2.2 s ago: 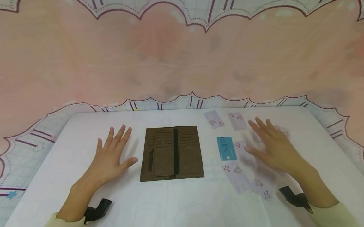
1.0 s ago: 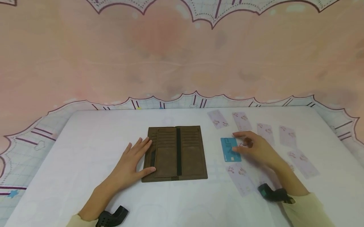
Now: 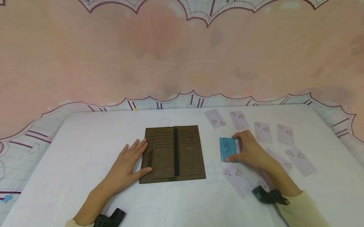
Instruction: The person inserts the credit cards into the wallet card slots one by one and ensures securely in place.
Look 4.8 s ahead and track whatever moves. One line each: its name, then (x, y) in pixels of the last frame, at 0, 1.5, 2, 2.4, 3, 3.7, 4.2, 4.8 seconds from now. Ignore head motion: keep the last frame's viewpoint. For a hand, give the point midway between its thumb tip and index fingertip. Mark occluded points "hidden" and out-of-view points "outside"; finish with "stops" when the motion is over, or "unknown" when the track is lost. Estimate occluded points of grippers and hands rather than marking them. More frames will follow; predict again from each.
blue VIP card: (229, 149) (210, 127) (185, 129) (172, 130) (167, 131) (166, 135) (165, 137) (164, 141)
right hand: (226, 147) (211, 119) (186, 120) (174, 121) (169, 123) (167, 127) (165, 129) (165, 131)

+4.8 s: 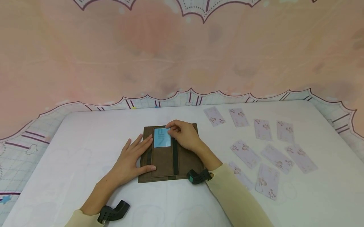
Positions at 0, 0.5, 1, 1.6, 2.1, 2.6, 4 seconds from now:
right hand: (164, 129) (163, 131) (163, 133) (163, 134) (163, 136) (161, 137) (162, 140)

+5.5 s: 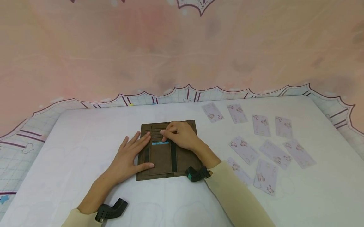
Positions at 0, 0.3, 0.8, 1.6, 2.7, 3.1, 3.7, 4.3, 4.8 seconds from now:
lilac floral card: (238, 173) (238, 173) (238, 173) (238, 173) (238, 173) (235, 174) (236, 171) (237, 169) (238, 165)
right hand: (159, 137) (159, 137) (159, 137) (177, 128) (222, 168) (223, 171) (222, 168) (224, 156) (227, 147)

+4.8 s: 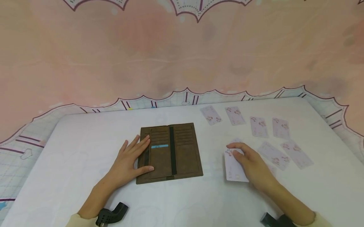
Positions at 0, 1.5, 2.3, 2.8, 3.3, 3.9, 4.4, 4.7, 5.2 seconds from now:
lilac floral card: (237, 165) (192, 141) (169, 129) (164, 128) (164, 128) (163, 130) (162, 131) (161, 133) (160, 135)
right hand: (226, 149) (191, 130) (170, 120) (165, 119) (166, 121) (166, 122) (164, 123) (163, 123) (160, 125)

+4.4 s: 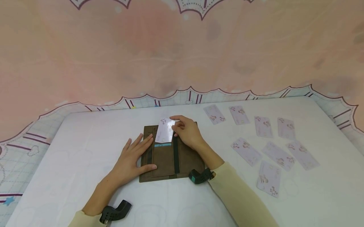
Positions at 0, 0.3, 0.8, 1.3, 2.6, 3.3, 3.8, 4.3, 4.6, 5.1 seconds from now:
lilac floral card: (165, 130) (165, 131) (163, 134) (163, 134) (162, 136) (163, 139) stops
right hand: (167, 122) (167, 122) (163, 124) (165, 125) (162, 129) (162, 133) (161, 136) stops

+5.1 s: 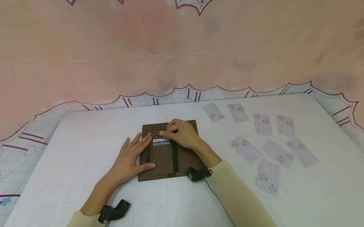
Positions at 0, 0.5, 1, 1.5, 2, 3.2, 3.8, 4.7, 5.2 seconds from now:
right hand: (160, 137) (159, 136) (159, 135) (160, 135) (160, 133) (248, 152) (267, 172) (263, 172) (266, 170)

